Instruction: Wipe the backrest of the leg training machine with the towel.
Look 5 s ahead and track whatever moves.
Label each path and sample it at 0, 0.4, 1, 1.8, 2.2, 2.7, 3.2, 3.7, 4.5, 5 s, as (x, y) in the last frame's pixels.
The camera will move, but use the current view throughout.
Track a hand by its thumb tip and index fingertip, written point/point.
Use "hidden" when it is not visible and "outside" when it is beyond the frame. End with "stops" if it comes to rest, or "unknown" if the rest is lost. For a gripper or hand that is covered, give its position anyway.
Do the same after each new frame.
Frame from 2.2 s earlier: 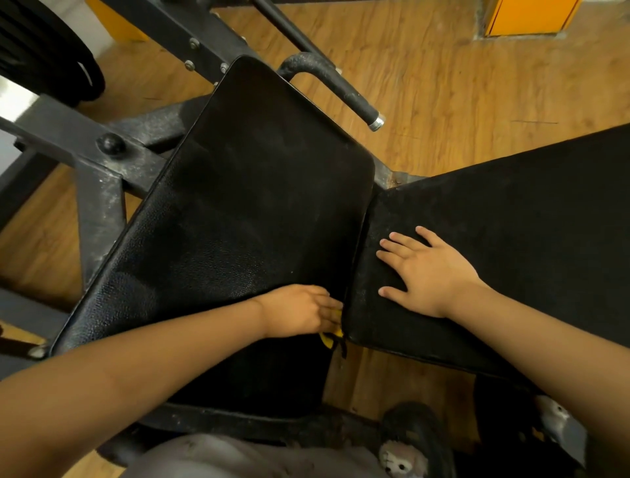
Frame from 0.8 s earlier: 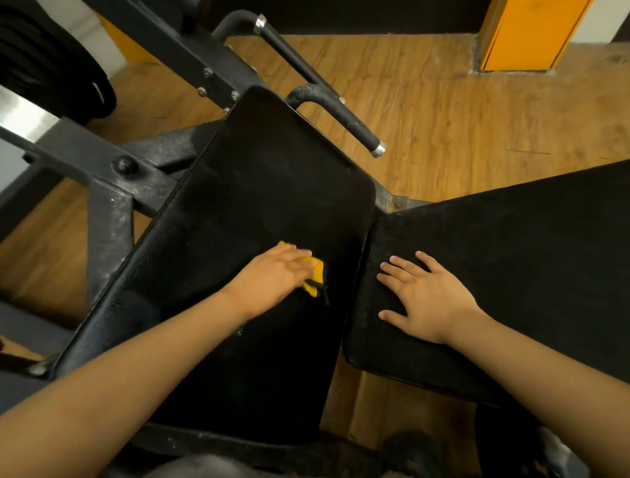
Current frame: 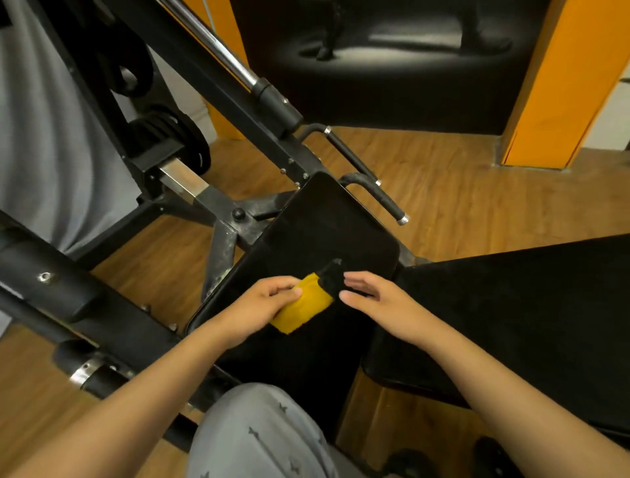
yellow and black towel: (307, 300) (326, 332) (327, 328) (334, 337) (332, 358) (315, 331) (348, 245) (347, 215) (306, 228) (406, 279)
left hand: (304, 292)/(313, 296) (323, 297)/(337, 313) (321, 329)/(325, 308) (343, 349)/(344, 298) (345, 357)/(340, 337) (323, 315)/(321, 303) (238, 262)/(236, 266) (239, 259)/(237, 270) (234, 262)/(237, 269) (243, 270)/(245, 265)
right hand: (339, 293)/(338, 272) (326, 293)/(335, 295) (369, 305)/(362, 287) (340, 332)/(326, 323) (324, 368)/(322, 308) (308, 327)/(309, 317) (342, 243)/(354, 237) (343, 211)/(354, 208) (303, 227)/(310, 214) (393, 280)/(408, 256)

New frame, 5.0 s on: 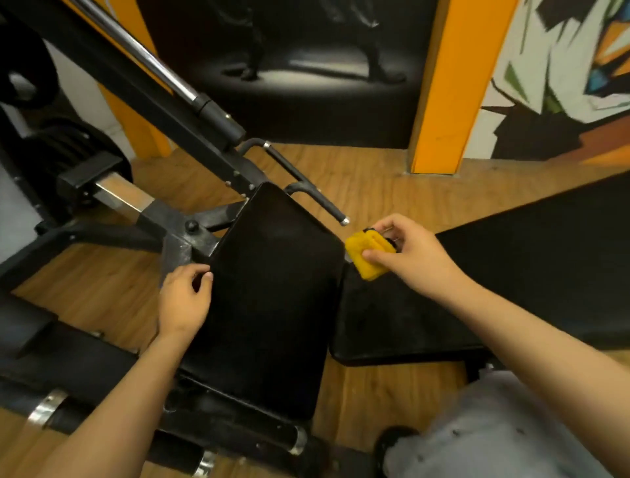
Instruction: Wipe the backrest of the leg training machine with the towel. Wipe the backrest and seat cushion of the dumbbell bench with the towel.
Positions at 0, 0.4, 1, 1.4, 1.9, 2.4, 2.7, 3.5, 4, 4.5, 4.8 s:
yellow and black towel: (369, 253) outside outside outside hidden hidden hidden hidden hidden hidden hidden
left hand: (210, 276)/(210, 272) (471, 269)/(483, 259) outside outside unknown
right hand: (360, 255)/(368, 235) (624, 290)/outside outside outside unknown

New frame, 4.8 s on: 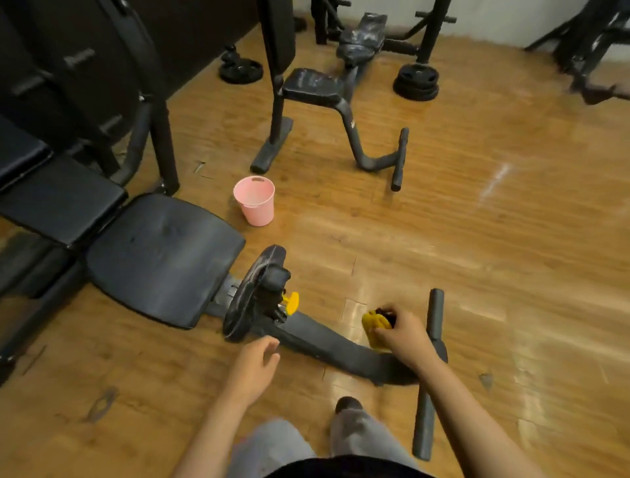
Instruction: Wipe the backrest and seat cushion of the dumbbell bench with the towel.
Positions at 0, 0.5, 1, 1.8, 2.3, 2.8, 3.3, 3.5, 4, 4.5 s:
yellow and black towel: (378, 327) (310, 279) (300, 248) (337, 227) (351, 267) (283, 255) (281, 271) (277, 268) (279, 259) (272, 259)
left hand: (275, 355)/(278, 344) (235, 327)/(236, 322) (208, 295)/(206, 290) (335, 295)/(329, 295) (326, 332)/(322, 330) (269, 279)/(256, 275) (266, 286)/(258, 277) (264, 284)/(260, 276) (263, 272)/(263, 276) (261, 277)/(261, 277)
right hand: (373, 328)/(378, 310) (309, 278)/(306, 268) (300, 247)/(295, 239) (339, 229)/(334, 226) (349, 270)/(343, 265) (281, 260)/(272, 251) (277, 272)/(269, 264) (273, 267)/(265, 260) (275, 260)/(269, 253) (269, 259)/(262, 255)

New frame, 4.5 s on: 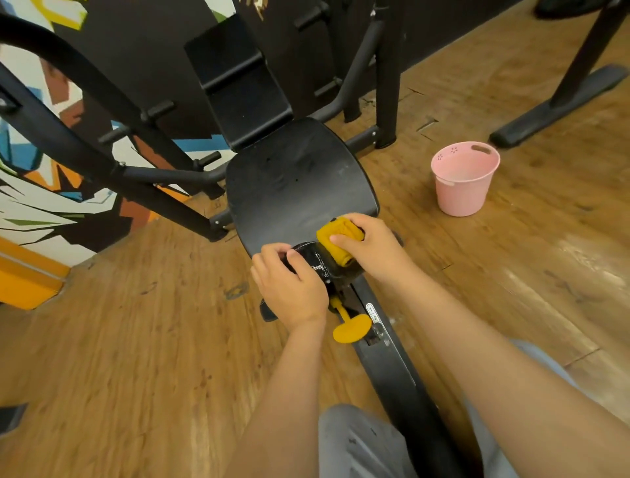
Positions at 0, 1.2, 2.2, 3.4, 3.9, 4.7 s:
yellow and black towel: (341, 239) (356, 290) (380, 237) (406, 238) (401, 234) (357, 260)
right hand: (330, 235)/(331, 225) (351, 285)/(363, 273) (376, 234)/(376, 217) (403, 237)/(398, 229) (394, 234)/(398, 224) (346, 254)/(350, 242)

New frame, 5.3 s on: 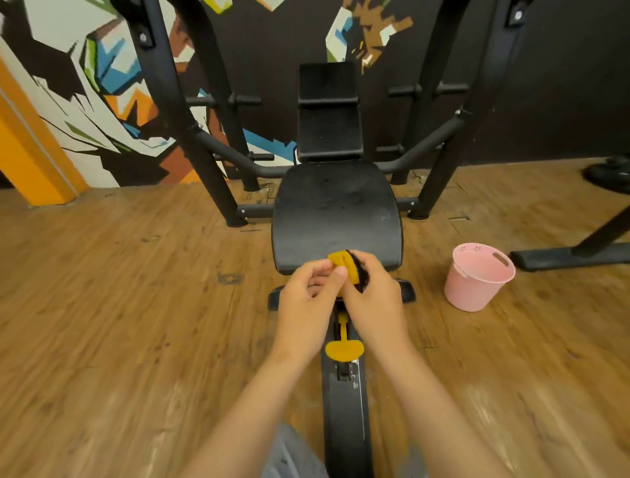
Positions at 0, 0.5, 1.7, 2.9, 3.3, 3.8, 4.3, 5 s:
yellow and black towel: (348, 267) (331, 273) (302, 289) (305, 301) (283, 306) (298, 281) (300, 288) (259, 296)
left hand: (339, 269)/(338, 262) (348, 267)/(332, 264) (306, 279)/(308, 279) (305, 291)/(305, 282) (289, 303)/(283, 304) (304, 274)/(300, 274) (303, 278)/(303, 283) (263, 289)/(261, 288)
right hand: (340, 269)/(344, 249) (378, 256)/(365, 249) (349, 248)/(345, 256) (354, 247)/(345, 255) stops

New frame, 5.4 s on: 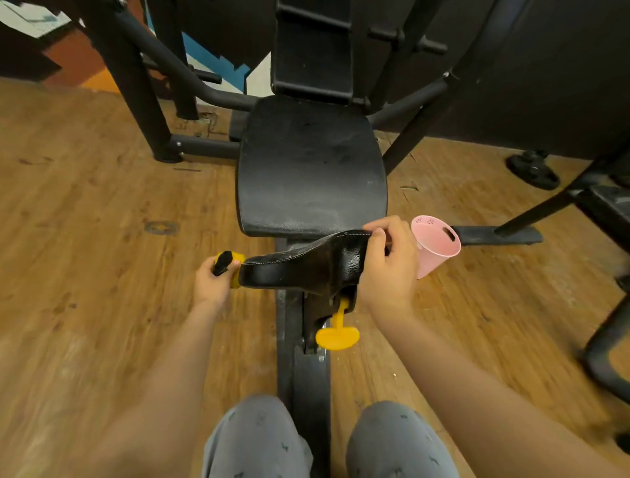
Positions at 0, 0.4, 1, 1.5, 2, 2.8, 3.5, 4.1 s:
yellow and black towel: (229, 266) (232, 277) (318, 292) (332, 225) (402, 161) (404, 138) (389, 188) (340, 223)
left hand: (237, 263)/(233, 262) (239, 264)/(235, 277) (318, 278)/(314, 271) (350, 217)/(334, 218) (430, 181)/(396, 134) (434, 151)/(418, 110) (321, 249)/(326, 251) (328, 251)/(337, 249)
right hand: (380, 231)/(365, 232) (381, 231)/(365, 232) (382, 229)/(366, 232) (383, 217)/(381, 210) (415, 156)/(428, 145) (393, 117)/(389, 140) (387, 179)/(361, 185) (335, 224)/(311, 215)

